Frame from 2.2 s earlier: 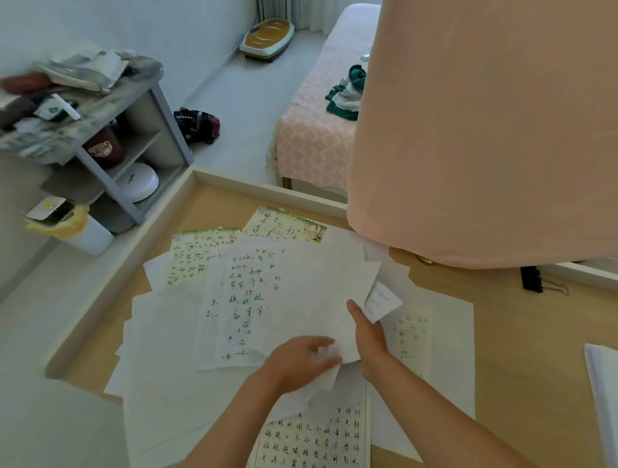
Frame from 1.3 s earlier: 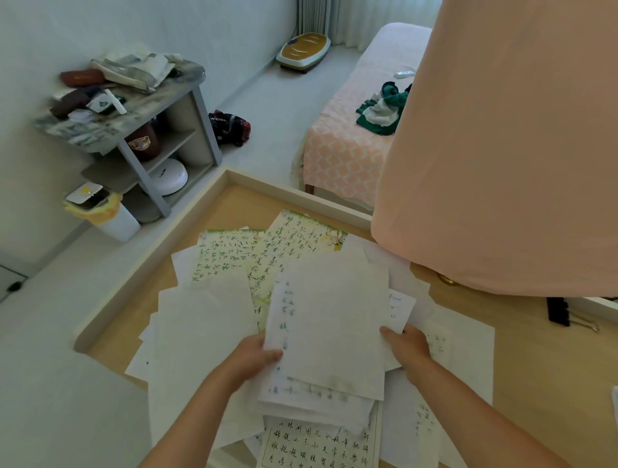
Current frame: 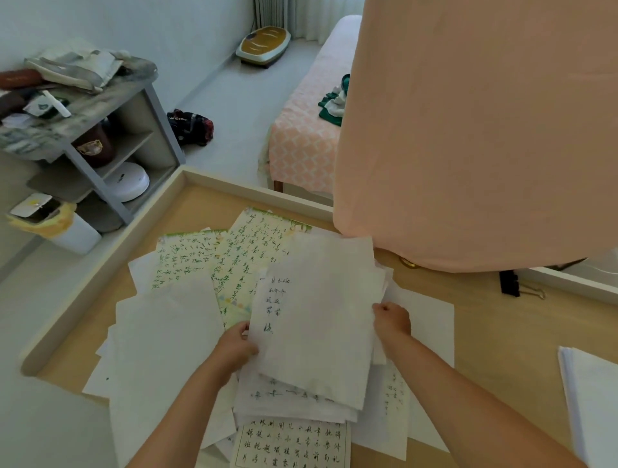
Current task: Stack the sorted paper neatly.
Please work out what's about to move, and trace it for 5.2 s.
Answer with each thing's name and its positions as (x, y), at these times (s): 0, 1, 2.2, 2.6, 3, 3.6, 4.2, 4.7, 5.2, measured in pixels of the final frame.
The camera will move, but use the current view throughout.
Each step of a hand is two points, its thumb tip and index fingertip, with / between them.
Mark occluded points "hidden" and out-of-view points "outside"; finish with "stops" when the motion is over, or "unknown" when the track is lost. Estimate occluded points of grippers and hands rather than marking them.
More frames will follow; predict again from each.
green-bordered handwritten sheets: (249, 253) (249, 253) (249, 253) (249, 253) (229, 265) (207, 269) (174, 278) (163, 286) (237, 289)
blank off-white sheet: (169, 352) (169, 352) (143, 327) (296, 297) (305, 279) (294, 286) stops
left hand: (254, 347)/(260, 328) (207, 348)/(185, 332) (161, 328)/(164, 303) (220, 287)/(197, 263) (231, 292)/(217, 284) (183, 321)/(152, 283) (157, 303)/(135, 278) (144, 296)/(131, 287) (207, 287)/(208, 282)
right hand: (377, 306)/(373, 315) (279, 335)/(273, 322) (226, 334)/(236, 324) (331, 313)/(352, 295) (281, 320)/(284, 292) (213, 318)/(231, 278) (207, 294)/(234, 272) (183, 293)/(210, 289) (268, 284)/(272, 288)

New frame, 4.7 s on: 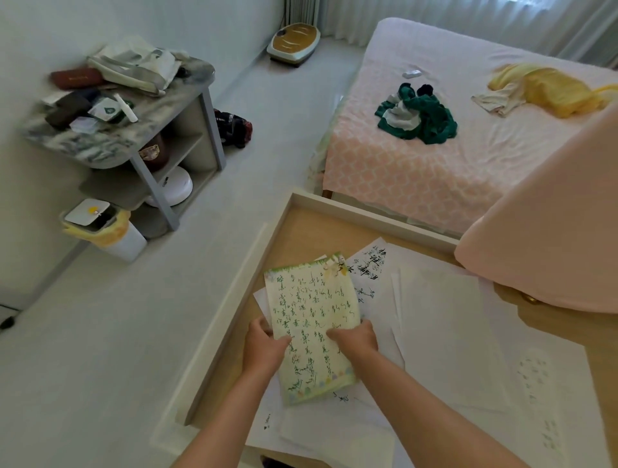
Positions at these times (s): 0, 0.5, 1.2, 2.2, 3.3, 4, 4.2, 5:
green-bordered handwritten sheets: (313, 326) (407, 336) (468, 351) (503, 373) (509, 424) (584, 407) outside outside
left hand: (291, 336)/(270, 324) (369, 331)/(366, 324) (433, 346)/(399, 339) (407, 358)/(372, 331) (407, 394)/(410, 384) (511, 412)/(515, 385) (588, 400)/(574, 371) (616, 399)/(586, 368)
right hand: (329, 333)/(349, 326) (433, 331)/(434, 333) (489, 367)/(488, 356) (532, 385)/(523, 367) (544, 438)/(533, 417) (590, 414)/(585, 393) outside outside

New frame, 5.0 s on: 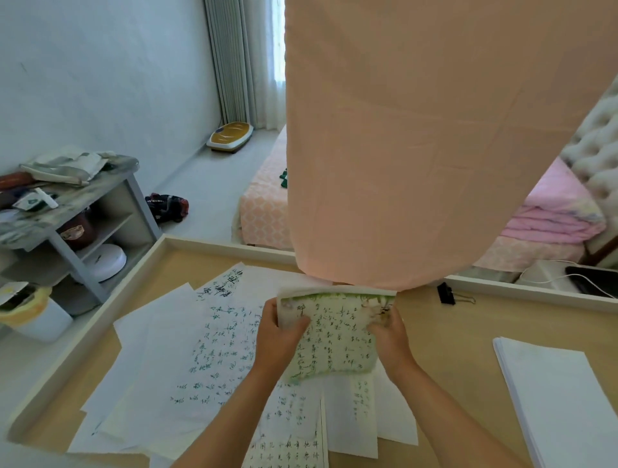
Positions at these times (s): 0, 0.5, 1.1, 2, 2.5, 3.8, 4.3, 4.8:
green-bordered handwritten sheets: (333, 333) (329, 327) (405, 350) (604, 420) (604, 408) hidden hidden hidden
white sheets with green handwriting: (217, 352) (217, 352) (217, 352) (217, 352) (217, 352) (259, 372) (252, 367) (257, 377)
left hand: (311, 319)/(294, 302) (299, 330)/(296, 313) (365, 334)/(363, 325) (577, 420)/(528, 382) (511, 377)/(488, 353) (216, 369)/(209, 364) (187, 377)/(153, 366) (164, 390)/(128, 371)
right hand: (366, 325)/(367, 300) (359, 350)/(370, 322) (443, 358)/(440, 340) outside (554, 377)/(542, 360) (260, 349)/(265, 347) (258, 344)/(265, 337) (265, 358)/(271, 345)

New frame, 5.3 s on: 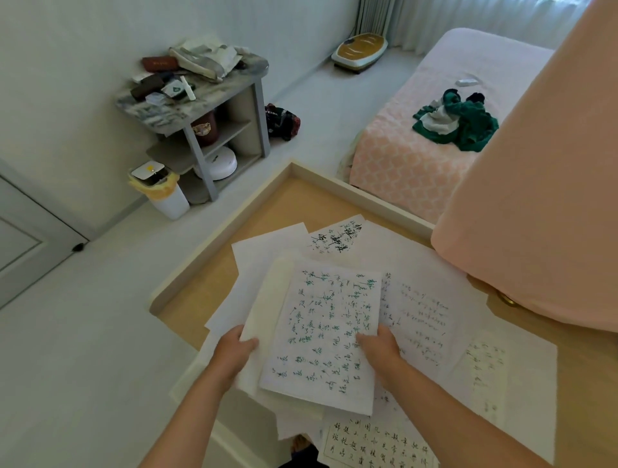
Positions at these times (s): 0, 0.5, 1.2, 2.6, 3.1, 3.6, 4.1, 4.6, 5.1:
white sheets with green handwriting: (323, 336) (271, 358) (268, 382) (408, 345) (427, 320) (315, 321) (308, 333) (317, 333) (302, 295)
left hand: (254, 339)/(256, 330) (247, 361)/(240, 344) (240, 384)/(234, 371) (343, 338)/(340, 332) (314, 325)/(304, 307) (280, 321)/(265, 319) (274, 342)/(268, 327) (286, 337)/(283, 325) (257, 297)/(255, 272)
right hand: (360, 338)/(362, 328) (327, 347)/(332, 329) (317, 345)/(312, 343) (415, 362)/(415, 357) (433, 328)/(432, 320) (344, 321)/(347, 303) (386, 329)/(406, 318) (343, 323)/(347, 318) (376, 330)/(379, 316)

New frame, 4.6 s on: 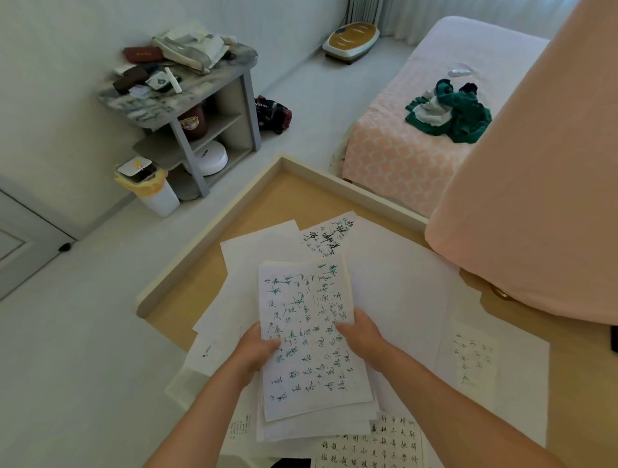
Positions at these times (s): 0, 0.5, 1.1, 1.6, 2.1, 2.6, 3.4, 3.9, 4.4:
white sheets with green handwriting: (309, 336) (283, 293) (387, 330) (387, 338) (429, 327) (519, 360) (521, 356) (504, 350) (608, 455)
left hand: (279, 337)/(276, 326) (248, 299)/(245, 273) (366, 314)/(365, 304) (378, 320)/(363, 302) (410, 313)/(422, 293) (572, 379)/(549, 336) outside/(588, 333) (516, 360)/(516, 348) outside
right hand: (337, 322)/(341, 316) (370, 328)/(374, 313) (435, 349)/(436, 340) (440, 351)/(446, 338) (490, 350)/(503, 332) outside outside (604, 409)/outside outside

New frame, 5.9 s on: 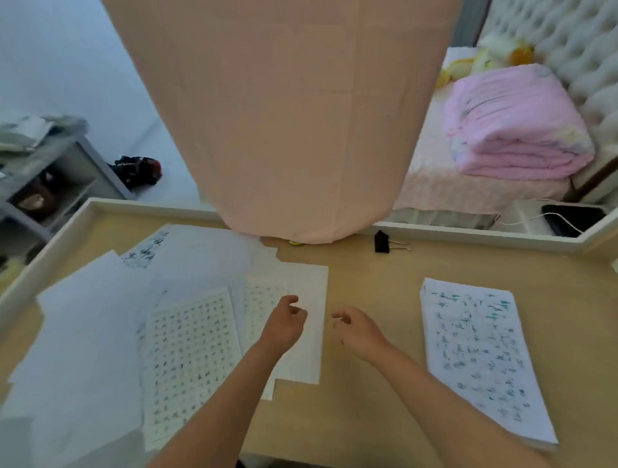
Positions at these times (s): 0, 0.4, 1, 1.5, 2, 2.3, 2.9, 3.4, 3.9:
cream calligraphy grid sheet bundle: (191, 362) (175, 364) (156, 350) (93, 385) (3, 371) (77, 339) (181, 340) (189, 328) (223, 333)
left hand: (303, 309)/(296, 295) (137, 358)/(129, 345) (106, 355)/(100, 339) (33, 434)/(45, 414) outside (46, 349)/(52, 335) (148, 340)/(131, 322) (153, 342)/(157, 331) (160, 332)/(145, 294)
right hand: (336, 319)/(331, 315) (214, 334)/(225, 321) (187, 325)/(188, 317) (128, 358)/(141, 316) (107, 348)/(134, 321) (114, 316)/(123, 315) (211, 323)/(233, 308) (215, 310)/(219, 305) (232, 302)/(245, 288)

